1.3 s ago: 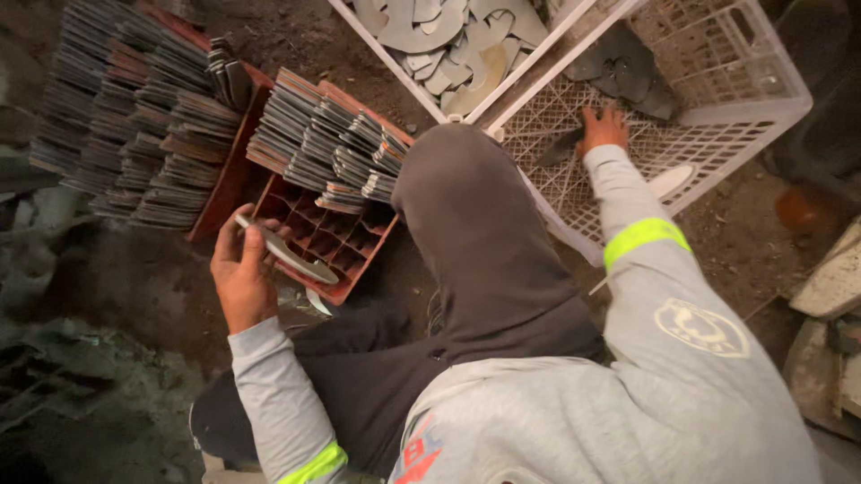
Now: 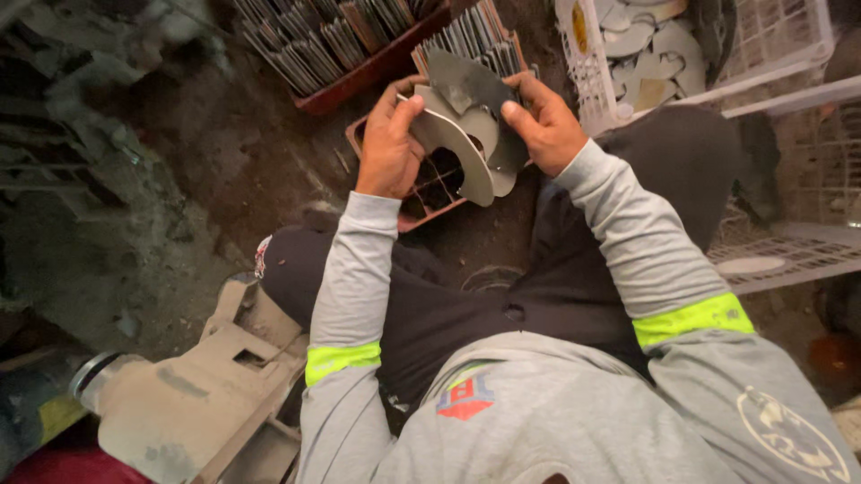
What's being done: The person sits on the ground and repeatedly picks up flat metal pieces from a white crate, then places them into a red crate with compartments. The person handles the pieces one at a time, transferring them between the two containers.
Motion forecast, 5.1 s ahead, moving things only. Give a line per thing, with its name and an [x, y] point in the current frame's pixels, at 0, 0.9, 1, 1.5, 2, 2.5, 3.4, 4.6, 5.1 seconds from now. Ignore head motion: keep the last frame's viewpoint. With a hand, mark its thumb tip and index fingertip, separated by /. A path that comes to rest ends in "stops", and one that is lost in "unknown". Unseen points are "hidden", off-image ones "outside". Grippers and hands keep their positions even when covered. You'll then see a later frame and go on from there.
stack of curved gray metal plates: [455, 141] [429, 119] [435, 119] [436, 115] [440, 107] [476, 145] [462, 135] stops
dark curved metal plate: [478, 91] [435, 115] [441, 115] [441, 111] [443, 109] hidden hidden hidden hidden
bunch of pale crescent metal plates: hidden hidden hidden hidden hidden hidden hidden [680, 51] [698, 38]
left hand: [418, 99]/[424, 83] [402, 89]/[411, 64] [405, 90]/[417, 66] [407, 94]/[413, 68] [406, 87]/[401, 47] [484, 142]/[477, 112] [500, 149]/[485, 122] [368, 144]/[359, 119] [384, 133]/[375, 109]
right hand: [501, 107]/[492, 93] [460, 149]/[445, 106] [462, 150]/[446, 106] [458, 161]/[442, 109] [475, 161]/[445, 102] [519, 93]/[521, 45] [500, 116]/[501, 77] unknown

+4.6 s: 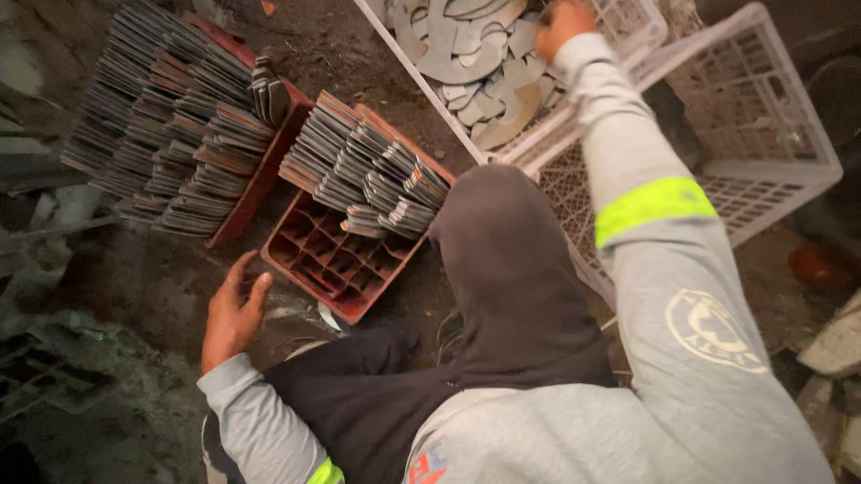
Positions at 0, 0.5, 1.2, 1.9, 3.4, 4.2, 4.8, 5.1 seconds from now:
bunch of pale crescent metal plates: [525, 60] [536, 43] [319, 228] [248, 283] [265, 274] [225, 307] [237, 332] [255, 319]
left hand: [267, 281]/[251, 257] [276, 266]/[260, 243] [299, 248]/[303, 201] [250, 239]/[277, 220] [248, 236]/[245, 225] [233, 253]/[226, 218] [230, 270]/[224, 230] [238, 275]/[230, 224]

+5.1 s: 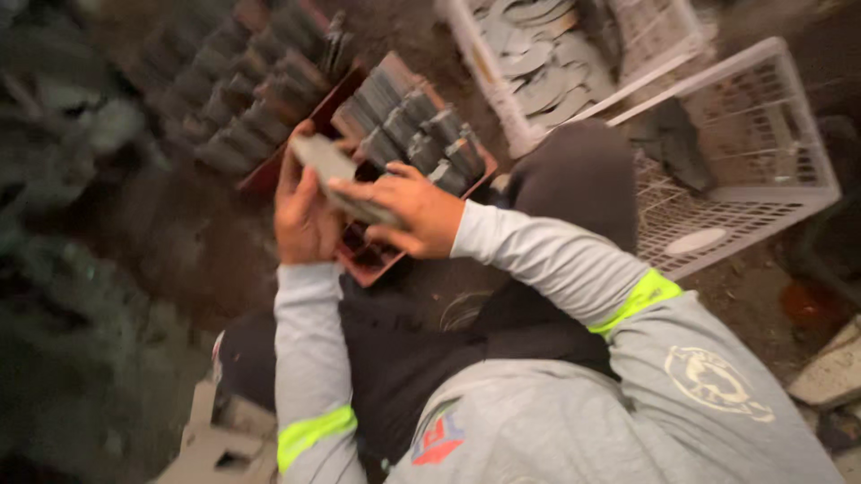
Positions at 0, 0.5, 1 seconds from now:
bunch of pale crescent metal plates: [339, 181] [353, 195] [363, 214]
left hand: [307, 168]/[307, 124] [317, 179]/[317, 140] [362, 190]/[353, 163]
right hand: [373, 236]/[334, 178] [640, 60]/[628, 66] [692, 130]/[701, 125]

